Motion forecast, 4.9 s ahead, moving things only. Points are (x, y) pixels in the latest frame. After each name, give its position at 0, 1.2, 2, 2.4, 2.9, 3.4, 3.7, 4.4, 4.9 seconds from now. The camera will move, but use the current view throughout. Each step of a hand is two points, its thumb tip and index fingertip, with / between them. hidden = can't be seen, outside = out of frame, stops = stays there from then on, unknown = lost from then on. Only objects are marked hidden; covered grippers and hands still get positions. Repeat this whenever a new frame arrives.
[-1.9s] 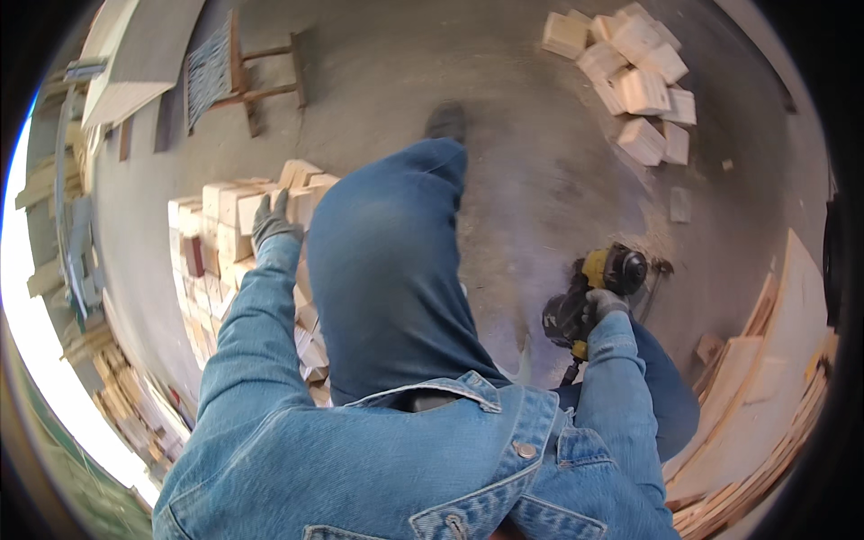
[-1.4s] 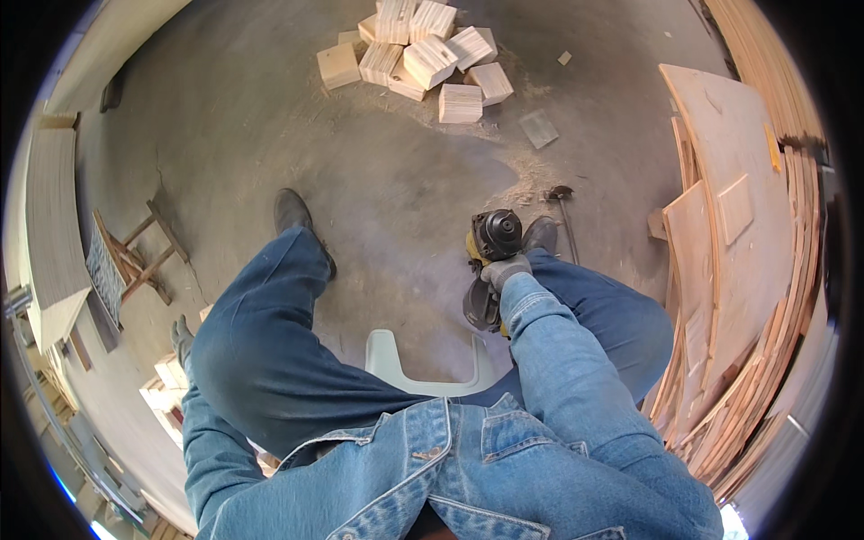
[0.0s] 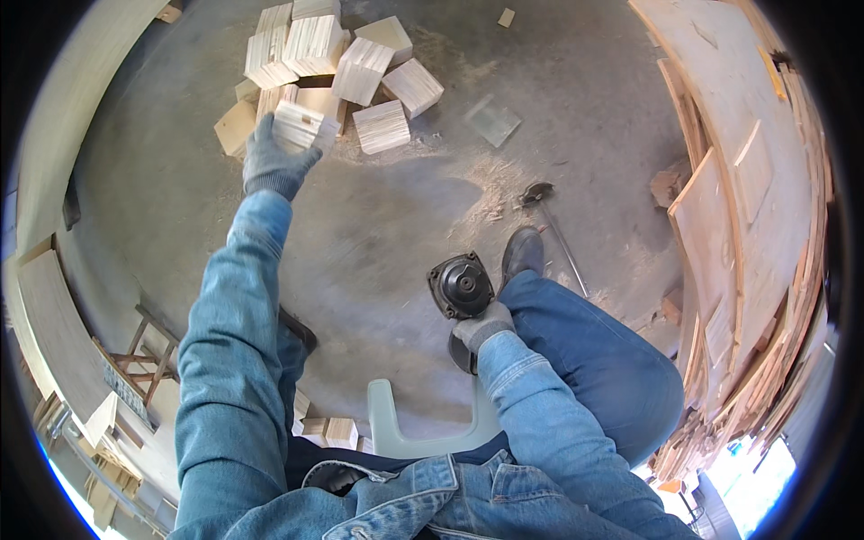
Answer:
yellow and black nail gun: (462, 294) (468, 280) (465, 295) (427, 291) (393, 280) (461, 275) (468, 295) (463, 282) (472, 292)
plywood block with a dark knot: (305, 124) (358, 252) (358, 252) (358, 252) (358, 252) (358, 252) (358, 252) (358, 252) (369, 245)
left hand: (315, 151)/(266, 121) (301, 251)/(320, 267) (177, 368)/(144, 322) (173, 371)/(137, 323) (176, 367)/(138, 319) (184, 364)/(146, 311) (204, 346)/(168, 296) (347, 287)/(322, 252) (379, 278)/(347, 237)
right hand: (459, 315)/(454, 307) (466, 316)/(468, 314) (457, 321)/(462, 317) (424, 323)/(434, 315) (391, 306)/(396, 285) (455, 303)/(462, 290) (459, 324)/(465, 317) (467, 305)/(461, 299) (479, 299)/(471, 285)

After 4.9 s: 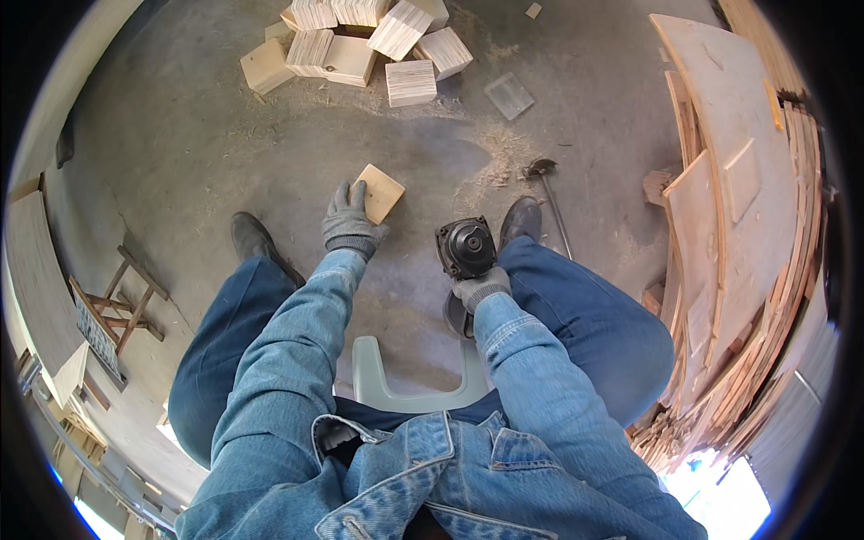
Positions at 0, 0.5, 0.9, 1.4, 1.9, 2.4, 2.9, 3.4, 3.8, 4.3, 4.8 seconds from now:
yellow and black nail gun: (467, 256) (466, 253) (466, 253) (461, 256) (459, 256) (461, 254) (459, 238) (455, 235) (463, 240) (424, 210) (433, 200)
plywood block with a dark knot: (378, 193) (362, 175) (351, 148) (355, 129) (355, 138) (381, 177) stops
left hand: (382, 227)/(357, 183) (354, 188)/(334, 172) (333, 161)/(315, 165) (371, 155)/(324, 122) (346, 150)/(330, 149) (373, 195)/(373, 199) (318, 182)/(321, 183) (122, 306)/(120, 249) (172, 247)/(132, 188) (179, 264)/(145, 207) (198, 270)/(168, 211)
right hand: (473, 264)/(466, 250) (465, 272)/(459, 265) (465, 279)/(461, 272) (461, 282)/(459, 276) (459, 272)/(450, 266) (458, 283)/(457, 276) (457, 270)/(453, 265) (455, 267)/(460, 266) (451, 266)/(460, 263) (414, 248)/(425, 238) (422, 237)/(430, 227)

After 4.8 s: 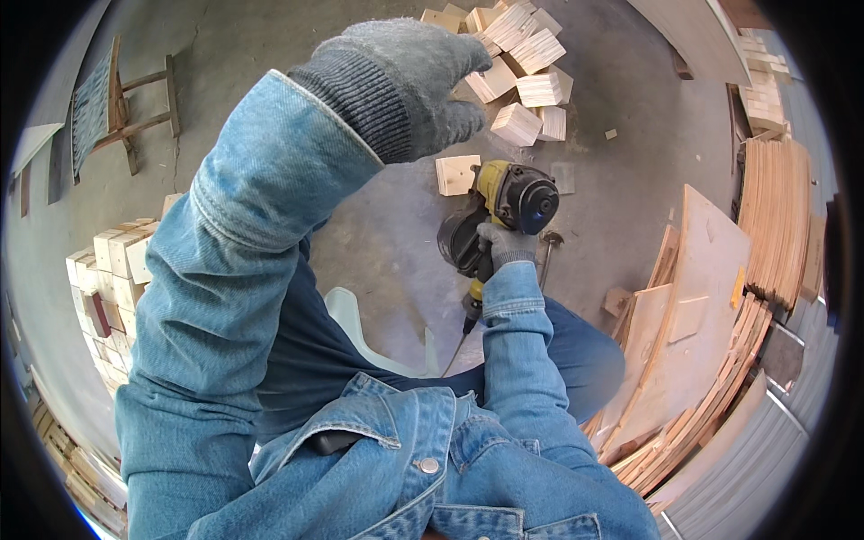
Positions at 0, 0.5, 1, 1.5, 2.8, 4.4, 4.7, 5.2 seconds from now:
yellow and black nail gun: (502, 209) (481, 258) (467, 255) (457, 262) (483, 260) (480, 257) (471, 249) (464, 251)
plywood block with a dark knot: (458, 174) (458, 174) (458, 174) (458, 174) (311, 31) hidden hidden hidden
left hand: (458, 114)/(458, 61) (474, 121)/(477, 70) (449, 149)/(452, 111) (442, 180)/(444, 141) (290, 66)/(288, 1) (207, 296)/(178, 281) (179, 232)/(160, 211) (394, 52)/(421, 17)
right hand: (478, 229)/(485, 226) (462, 280)/(465, 272) (459, 275)/(453, 270) (451, 269)/(447, 260) (467, 276)/(470, 273) (464, 277)/(469, 273) (453, 274)/(455, 271) (457, 271)/(454, 269)

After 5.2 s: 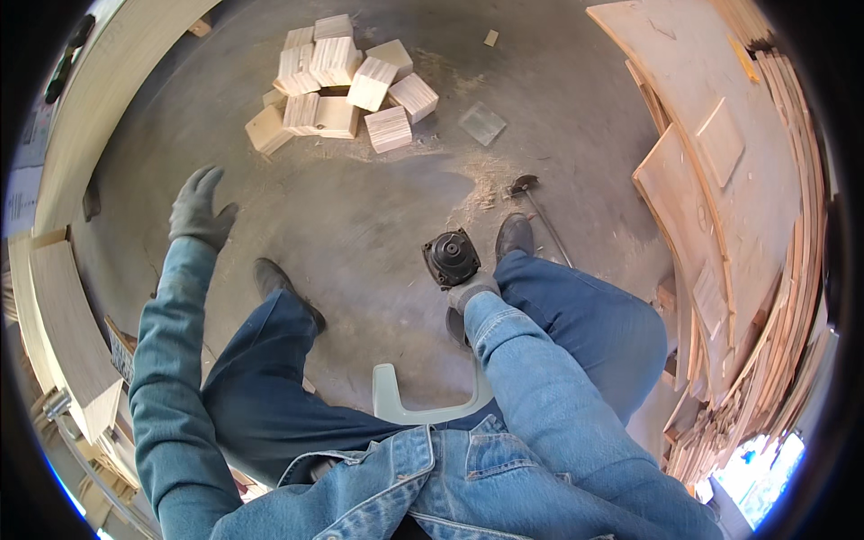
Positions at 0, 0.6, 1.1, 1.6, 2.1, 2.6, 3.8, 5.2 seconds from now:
yellow and black nail gun: (452, 265) (459, 285) (457, 280) (463, 269) (458, 260) (460, 266) (409, 248) (464, 264)
plywood block with a reddish mark: (389, 130) (390, 130) (388, 148) (375, 224) (379, 232) stops
left hand: (226, 210)/(214, 171) (381, 158)/(375, 112) (384, 173)/(365, 137) (364, 236)/(361, 238) (326, 236)/(331, 238) (191, 304)/(185, 267) (198, 280)/(168, 244) (316, 264)/(304, 234)
right hand: (457, 288)/(458, 285) (459, 305)/(453, 300) (457, 306)/(455, 299) (463, 300)/(463, 293) (458, 293)/(460, 291) (455, 296)/(459, 294) (409, 272)/(412, 263) (466, 292)/(465, 286)

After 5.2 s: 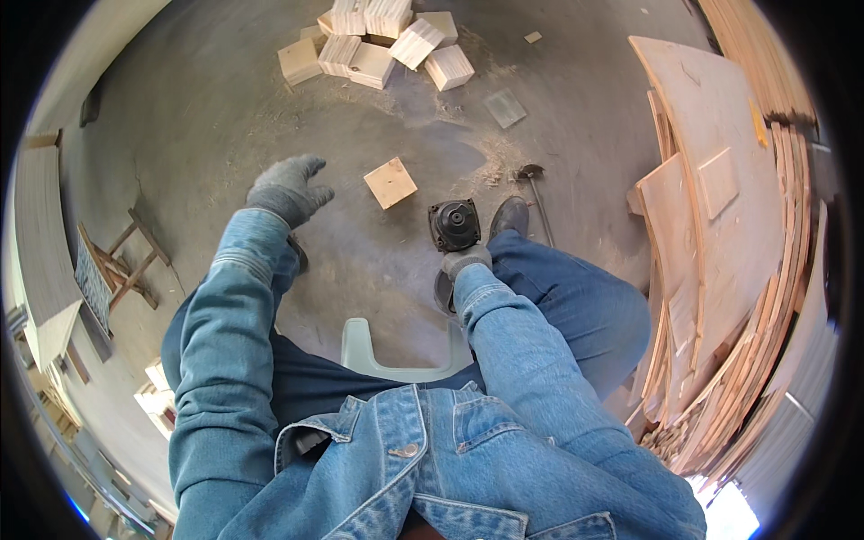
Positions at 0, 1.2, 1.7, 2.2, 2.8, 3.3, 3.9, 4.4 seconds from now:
plywood block with a reddish mark: (390, 182) (389, 185) (379, 169) (367, 158) (389, 184) (387, 176) stops
left hand: (325, 193)/(317, 163) (380, 213)/(371, 174) (367, 188)/(360, 162) (365, 186)/(340, 151) (366, 180)/(352, 176) (327, 148)/(319, 143) (228, 194)/(220, 150) (277, 147)/(260, 99)
right hand: (452, 260)/(451, 256) (457, 258)/(447, 253) (465, 247)/(455, 235) (458, 259)/(447, 253) (460, 247)/(448, 239) (449, 260)/(449, 261) (450, 254)/(451, 255) (449, 257)/(455, 255)

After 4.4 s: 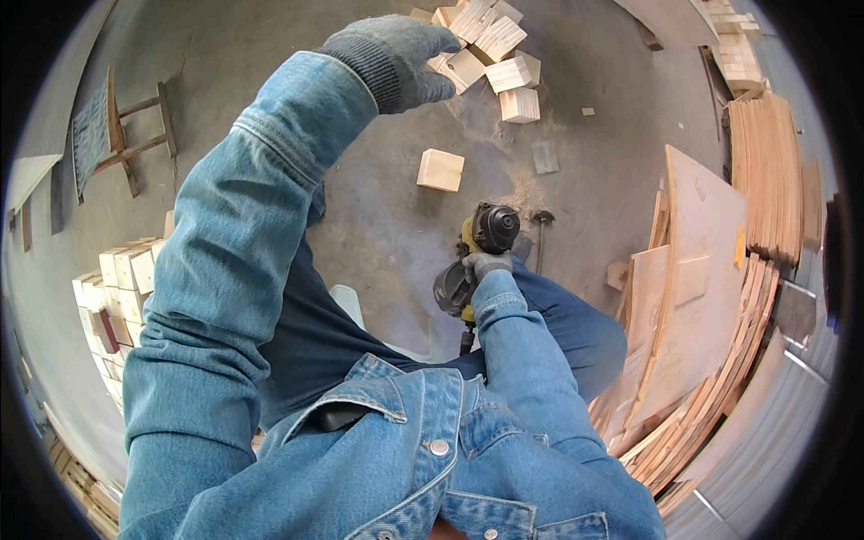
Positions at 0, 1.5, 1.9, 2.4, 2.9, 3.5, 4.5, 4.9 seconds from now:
yellow and black nail gun: (483, 244) (491, 213) (479, 243) (477, 250) (463, 246) (469, 258) (471, 251) (475, 242)
plywood block with a reddish mark: (440, 170) (440, 170) (440, 170) (440, 170) (440, 170) (440, 170) (429, 109) (271, 27)
left hand: (442, 89)/(441, 45) (429, 81)/(430, 32) (442, 92)/(449, 47) (443, 114)/(452, 75) (404, 161)/(410, 128) (419, 189)/(424, 142) (411, 112)/(410, 106) (239, 51)/(237, 25)
right hand: (463, 259)/(467, 260) (469, 234)/(477, 229) (461, 262)/(466, 262) (459, 266)/(458, 268) (448, 264)/(445, 266) (451, 277)/(451, 276) (457, 269)/(454, 269) (461, 258)/(461, 257)

